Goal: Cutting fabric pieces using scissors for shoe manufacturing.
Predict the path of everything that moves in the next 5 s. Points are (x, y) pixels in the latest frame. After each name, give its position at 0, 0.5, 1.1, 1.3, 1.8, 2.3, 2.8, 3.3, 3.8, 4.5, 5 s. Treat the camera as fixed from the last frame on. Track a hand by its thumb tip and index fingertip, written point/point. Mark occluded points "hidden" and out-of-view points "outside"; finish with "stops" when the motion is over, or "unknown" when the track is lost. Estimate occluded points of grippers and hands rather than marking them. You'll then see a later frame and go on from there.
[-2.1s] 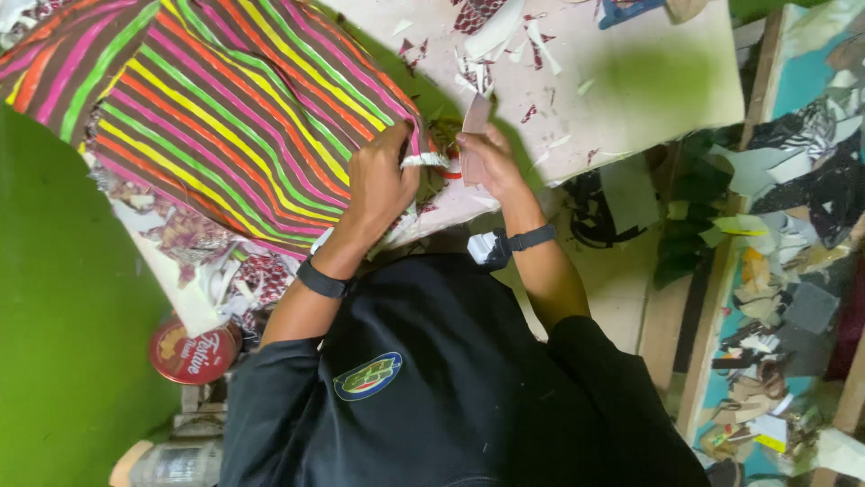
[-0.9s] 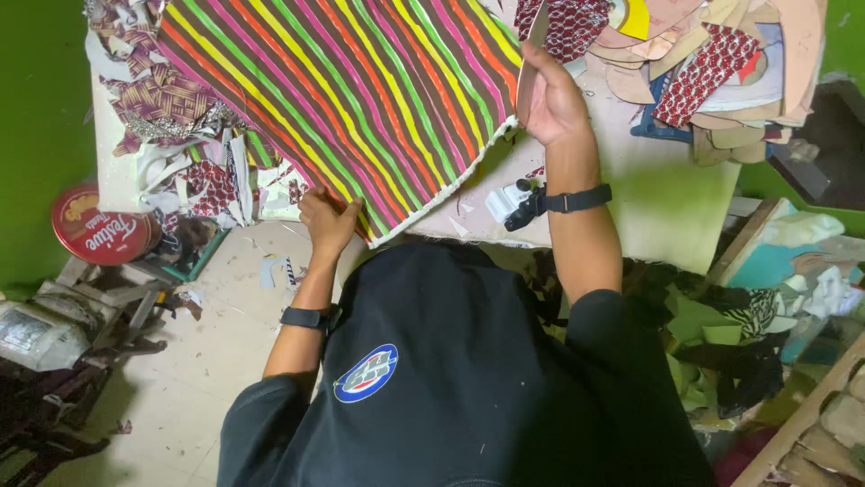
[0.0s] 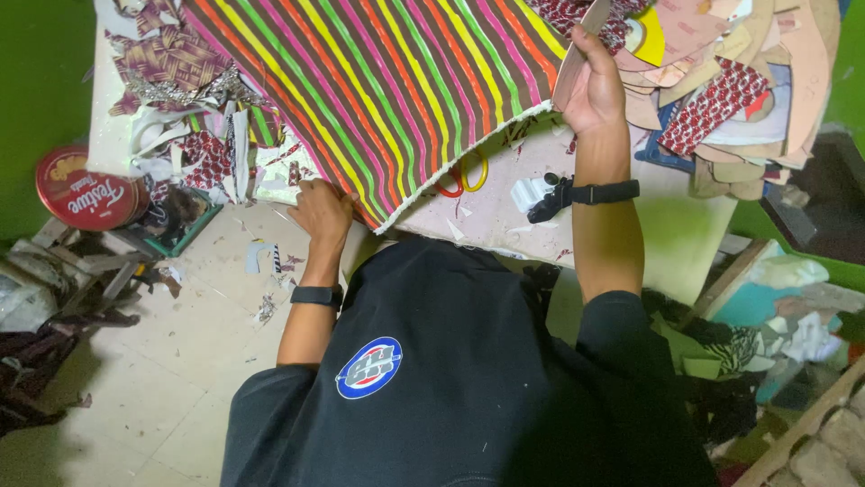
multicolored striped fabric: (378, 81) (380, 82) (371, 92) (360, 89) (344, 83) (337, 75) (337, 80) (329, 77) (335, 78) (349, 78) (346, 75)
pale pink cardboard pattern template: (578, 51) (564, 43) (502, 142) (450, 164) (409, 185) (380, 180) (372, 184) (368, 178) (363, 174) (365, 187) (359, 151)
left hand: (355, 196)/(327, 190) (325, 169)/(320, 158) (370, 177)/(368, 171) (374, 179)/(373, 170) (375, 194)/(383, 184) (374, 197)/(381, 189) (374, 183)/(380, 179) (371, 181)/(377, 177) (368, 179)/(375, 175) (377, 191)/(379, 179) (375, 151)/(380, 138)
right hand: (581, 34)/(563, 21) (562, 19)/(553, 9) (505, 133)/(516, 117) (463, 161)/(462, 152) (426, 194)/(449, 180) (404, 191)/(418, 193) (394, 198)/(402, 195) (391, 188)/(396, 184) (402, 189)/(417, 186) (411, 205)/(408, 197) (442, 178)/(453, 163)

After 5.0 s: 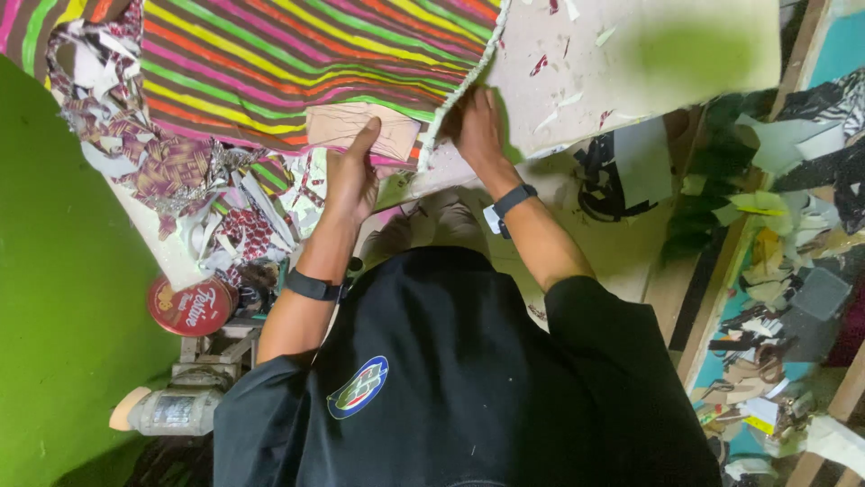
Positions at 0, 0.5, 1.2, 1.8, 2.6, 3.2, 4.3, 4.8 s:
multicolored striped fabric: (311, 65) (224, 17) (290, 6) (299, 20) (284, 2) (271, 6) (279, 14) (283, 14)
pale pink cardboard pattern template: (362, 131) (303, 24) (359, 87) (399, 85) (380, 50) (374, 68) (390, 91) (392, 94)
scissors with orange and yellow handles: (456, 114) (450, 122) (496, 113) (547, 102) (463, 152) (432, 141) (438, 163) (441, 163)
left hand: (375, 120)/(375, 108) (319, 14)/outside (369, 76)/(361, 62) (413, 75)/(416, 75) (410, 55)/(412, 54) (401, 70)/(398, 66) (414, 92)/(406, 86) (418, 95)/(411, 89)
right hand: (455, 120)/(458, 98) (452, 155)/(456, 161) outside (516, 159)/(526, 155) (447, 183)/(440, 174) (429, 170)/(417, 164) (429, 190)/(414, 181) (431, 188)/(414, 189)

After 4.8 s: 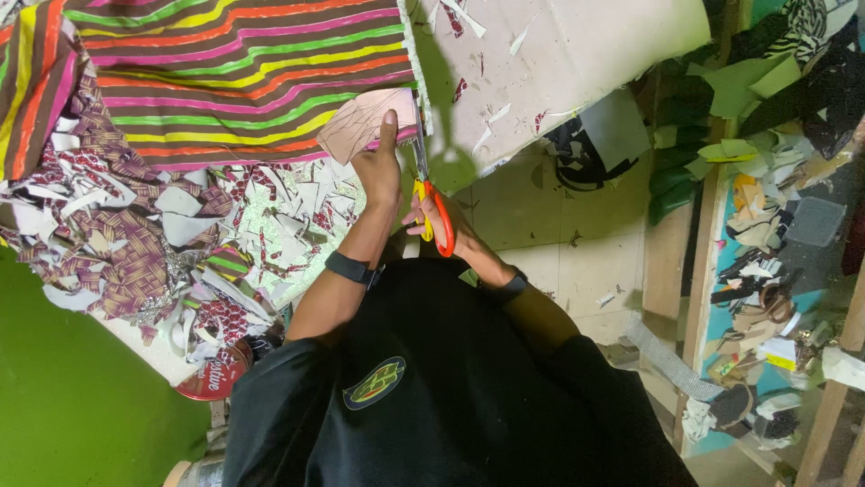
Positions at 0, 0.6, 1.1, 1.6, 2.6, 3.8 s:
left hand: (390, 117)/(383, 111) (395, 117)/(391, 119) (388, 117)/(390, 119) (390, 119)/(388, 119) (404, 122)/(384, 111) (411, 128)/(396, 127)
right hand: (427, 200)/(412, 203) (429, 201)/(415, 207) (429, 201)/(417, 209) (428, 202)/(422, 214) (423, 202)/(423, 218) (427, 201)/(417, 210)

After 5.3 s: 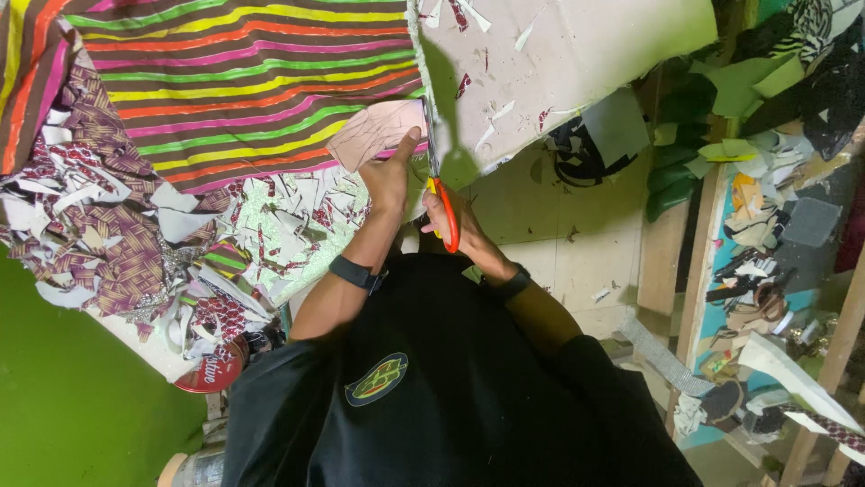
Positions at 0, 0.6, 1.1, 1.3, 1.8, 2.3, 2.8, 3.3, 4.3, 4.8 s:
multicolored striped fabric: (250, 88) (247, 91) (253, 88) (250, 85) (252, 88) (254, 90) (256, 92) (255, 92) (260, 98) (265, 96)
pale pink cardboard pattern template: (377, 131) (373, 140) (375, 142) (374, 143) (377, 143) (382, 145) (382, 148) (383, 148) (387, 152) (391, 153)
left hand: (416, 134)/(400, 127) (412, 137)/(401, 130) (412, 140)/(403, 134) (411, 142)/(404, 136) (413, 143)/(408, 139) (417, 145)/(408, 137) (416, 147)/(412, 143) (417, 149)/(415, 150) (421, 155)/(419, 153) (425, 155)/(421, 155)
right hand: (428, 195)/(427, 200) (427, 200)/(425, 207) (429, 202)/(424, 211) (428, 203)/(423, 215) (427, 203)/(425, 212) (431, 203)/(429, 214) (432, 202)/(433, 218) (431, 202)/(435, 216) (433, 199)/(435, 213) (438, 197)/(439, 207)

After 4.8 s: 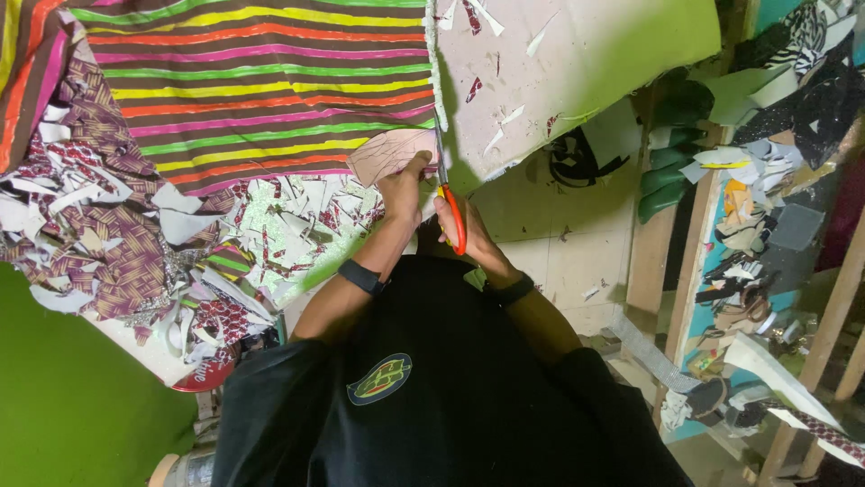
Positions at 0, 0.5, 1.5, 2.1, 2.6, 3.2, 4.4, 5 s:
multicolored striped fabric: (264, 92) (256, 90) (382, 88) (395, 90) (400, 85) stops
pale pink cardboard pattern template: (392, 153) (385, 153) (429, 160) (434, 157) stops
scissors with orange and yellow handles: (446, 188) (457, 194) (553, 145) (544, 140) (533, 138) (531, 136) stops
left hand: (426, 155)/(422, 155) (421, 151)/(416, 147) (461, 158)/(460, 154) (467, 154)/(464, 151) stops
right hand: (437, 198)/(437, 207) (458, 200)/(452, 218) (575, 135)/(564, 172) (565, 128)/(554, 165) (551, 131)/(546, 161) (553, 129)/(553, 158) (557, 126)/(548, 157) (548, 141)/(543, 157)

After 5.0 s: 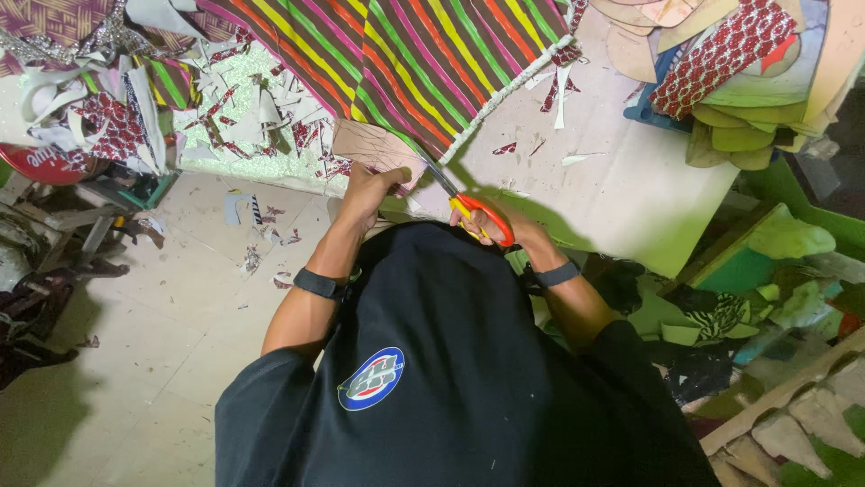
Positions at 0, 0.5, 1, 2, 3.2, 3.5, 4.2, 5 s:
pale pink cardboard pattern template: (380, 152) (381, 152) (384, 156) (384, 158) (389, 164) (390, 164) (392, 166) (397, 170)
scissors with orange and yellow handles: (457, 198) (454, 193) (454, 190) (448, 186) (441, 171) (440, 168) (441, 160) (443, 160)
left hand: (407, 172)/(406, 164) (409, 173)/(408, 163) (412, 178)/(412, 173) (410, 185)/(408, 167) (415, 189)/(412, 174) (416, 190)/(412, 174) (417, 191)/(415, 177) (421, 193)/(420, 179)
right hand: (470, 216)/(457, 224) (478, 213)/(453, 221) (474, 211)/(450, 218) (473, 204)/(448, 213) (463, 188)/(442, 196) (464, 184)/(445, 194) (466, 174)/(453, 186) (458, 181)/(447, 181)

